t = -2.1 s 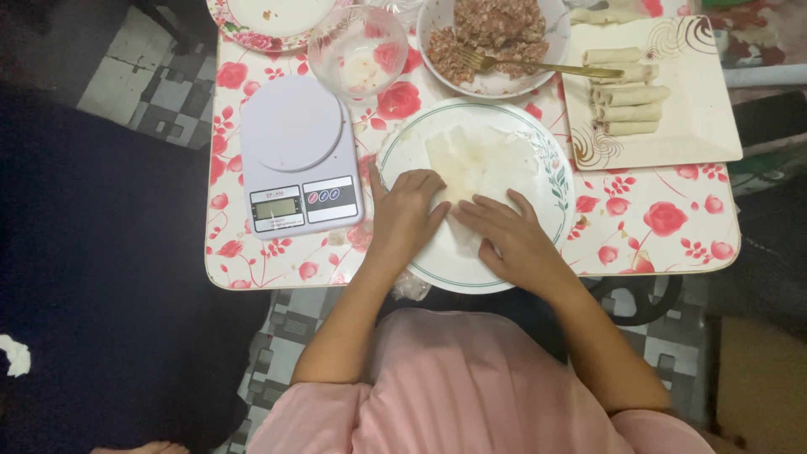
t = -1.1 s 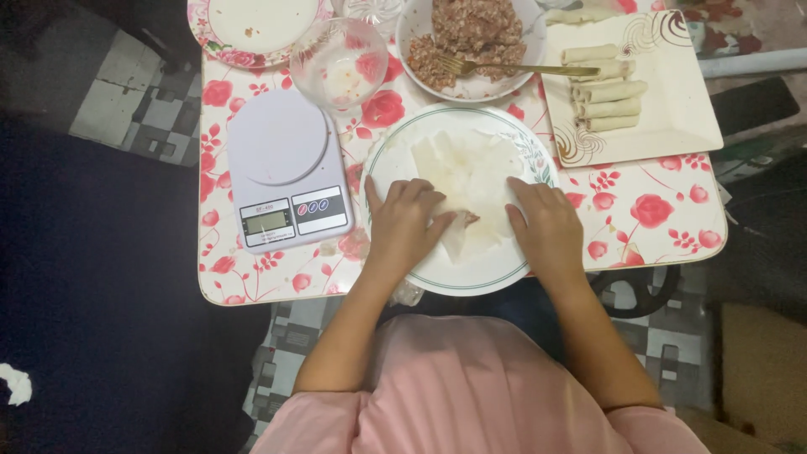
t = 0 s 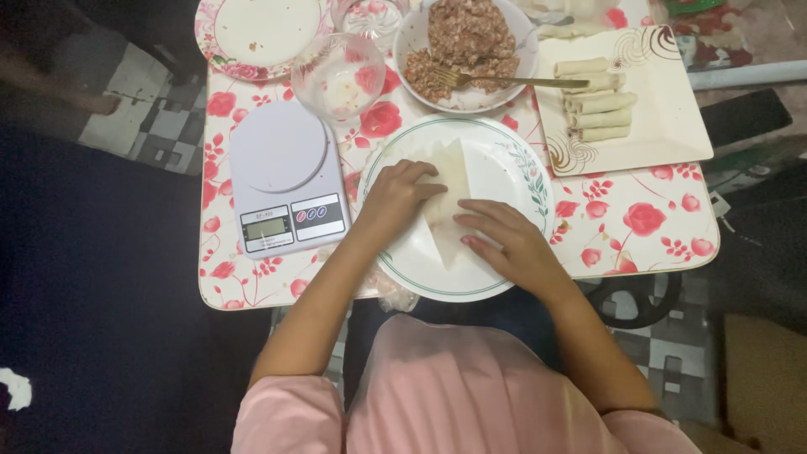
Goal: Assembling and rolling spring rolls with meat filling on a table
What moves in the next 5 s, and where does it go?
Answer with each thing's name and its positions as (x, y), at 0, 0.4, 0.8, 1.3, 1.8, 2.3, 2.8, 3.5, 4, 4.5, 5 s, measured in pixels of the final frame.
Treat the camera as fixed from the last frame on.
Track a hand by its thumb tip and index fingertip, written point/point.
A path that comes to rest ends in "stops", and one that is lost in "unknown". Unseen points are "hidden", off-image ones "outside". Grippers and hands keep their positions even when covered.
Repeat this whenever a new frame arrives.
left hand: (430, 195)/(442, 190) (423, 208)/(433, 203) (405, 201)/(430, 175) (454, 187)/(456, 177) (453, 185)/(455, 159) (452, 187)/(455, 157) (435, 175)/(439, 146) (424, 202)/(428, 188) (419, 210)/(427, 198) (426, 223)/(429, 220) (427, 222)/(428, 218)
right hand: (464, 238)/(454, 218) (465, 236)/(448, 211) (465, 241)/(447, 219) (466, 240)/(444, 220) (467, 232)/(456, 181) (467, 215)/(452, 172) (470, 211)/(450, 179) (462, 238)/(440, 219) (466, 238)/(444, 207) (462, 229)/(447, 216) (454, 190)/(437, 160)

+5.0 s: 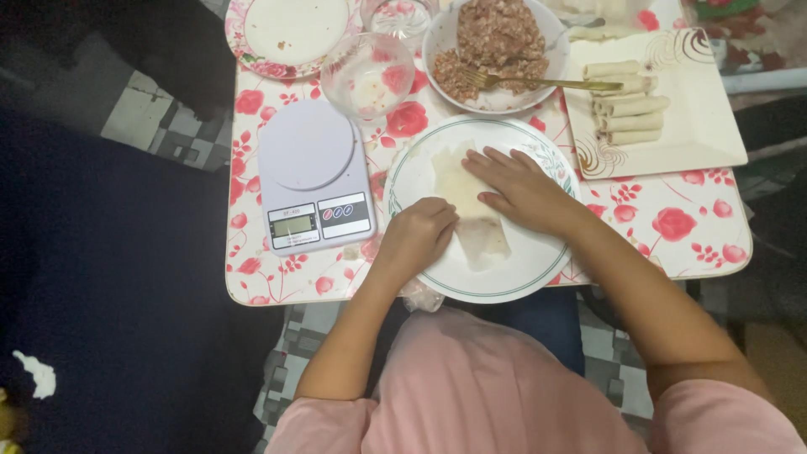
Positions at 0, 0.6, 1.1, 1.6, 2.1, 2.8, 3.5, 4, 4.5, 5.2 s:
right hand: (479, 194)/(463, 163) (349, 106)/(354, 91) (473, 182)/(447, 181) (456, 147)/(438, 147) (397, 108)/(374, 93) (511, 166)/(466, 152) (388, 113)/(375, 88) (453, 156)/(423, 153) (463, 165)/(426, 157) (512, 223)/(471, 215)

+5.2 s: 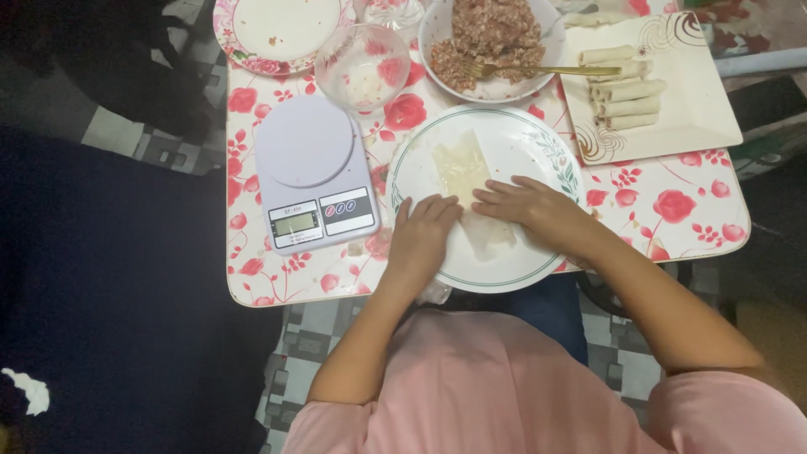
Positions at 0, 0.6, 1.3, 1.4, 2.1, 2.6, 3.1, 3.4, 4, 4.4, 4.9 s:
left hand: (443, 223)/(461, 211) (452, 225)/(466, 217) (469, 238)/(476, 231) (472, 236)/(479, 226) (469, 227)/(475, 219) (466, 237)/(472, 229) (468, 222)/(470, 210) (467, 219)/(465, 204) (466, 214)/(467, 182) (474, 217)/(475, 211) (471, 220)/(468, 209)
right hand: (513, 214)/(473, 208) (512, 213)/(474, 209) (514, 214)/(475, 213) (514, 215)/(476, 214) (505, 234)/(482, 214) (505, 228)/(491, 223) (497, 214)/(501, 222) (496, 208)/(499, 209) (494, 206)/(497, 195) (495, 208)/(489, 199) (483, 218)/(478, 207)

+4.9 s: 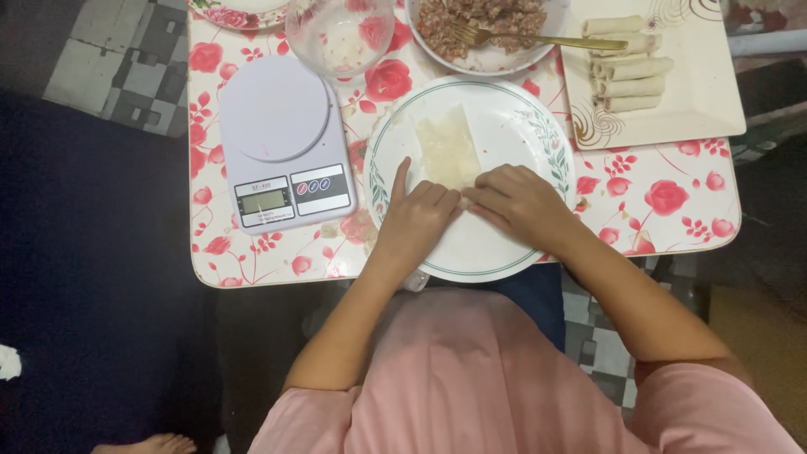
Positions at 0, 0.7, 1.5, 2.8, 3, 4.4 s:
spring roll wrapper with meat filling: (456, 170) (455, 170) (452, 165) (452, 161) (450, 159) (450, 153)
left hand: (457, 207)/(454, 195) (455, 206)/(453, 193) (454, 195)/(451, 185) (448, 181)/(442, 178) (446, 173)/(440, 172) (445, 172)/(437, 166)
right hand: (469, 206)/(464, 193) (468, 198)/(464, 192) (459, 194)/(457, 184) (459, 184)/(456, 175) (460, 178)/(458, 170) (462, 169)/(458, 159)

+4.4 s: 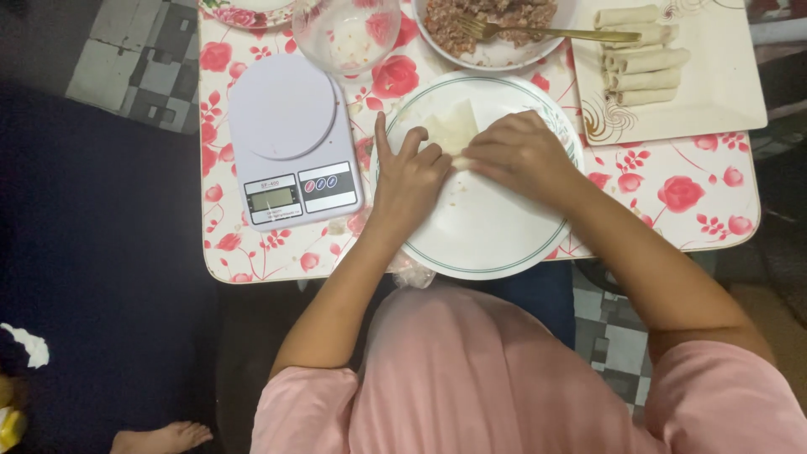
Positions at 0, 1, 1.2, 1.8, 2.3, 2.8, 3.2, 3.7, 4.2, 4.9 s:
spring roll wrapper with meat filling: (458, 149) (455, 141) (456, 140) (450, 134) (449, 133) (448, 129) (456, 142) (452, 142) (457, 144) (470, 141)
left hand: (452, 168)/(444, 162) (453, 158)/(448, 152) (453, 159)/(450, 150) (446, 141)/(438, 147) (444, 133)/(436, 142) (445, 130)/(438, 130) (451, 146)/(445, 142) (446, 135)/(438, 146) (453, 146)/(441, 144) (462, 151)/(460, 136)
right hand: (469, 165)/(465, 154) (463, 159)/(463, 151) (464, 152)/(464, 148) (458, 142)/(455, 138) (456, 143)/(455, 130) (453, 125)/(447, 123) (462, 134)/(460, 140) (454, 146)/(450, 135) (456, 148)/(456, 134) (467, 157)/(457, 125)

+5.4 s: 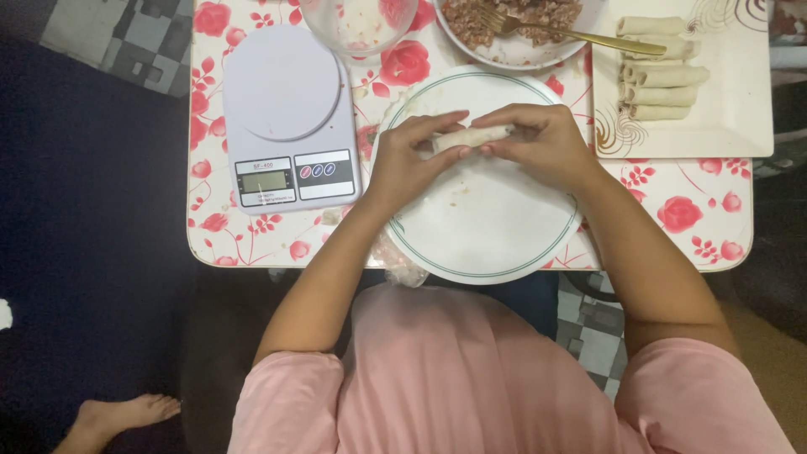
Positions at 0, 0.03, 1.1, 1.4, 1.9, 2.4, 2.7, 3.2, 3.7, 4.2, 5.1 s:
left hand: (472, 155)/(466, 114) (471, 154)/(466, 119) (457, 149)/(458, 134) (455, 146)/(454, 136) (449, 148)/(455, 136) (453, 146)/(454, 135) (451, 147)/(446, 141) (457, 141)/(450, 133) (452, 138)/(444, 131) (455, 140)/(447, 119) (482, 142)/(484, 126)
right hand: (482, 153)/(476, 126) (481, 154)/(476, 124) (488, 145)/(483, 127) (482, 151)/(476, 135) (490, 147)/(484, 132) (483, 149)/(478, 133) (483, 145)/(479, 128) (480, 143)/(478, 124) (482, 141)/(479, 120) (483, 143)/(485, 109) (531, 127)/(523, 116)

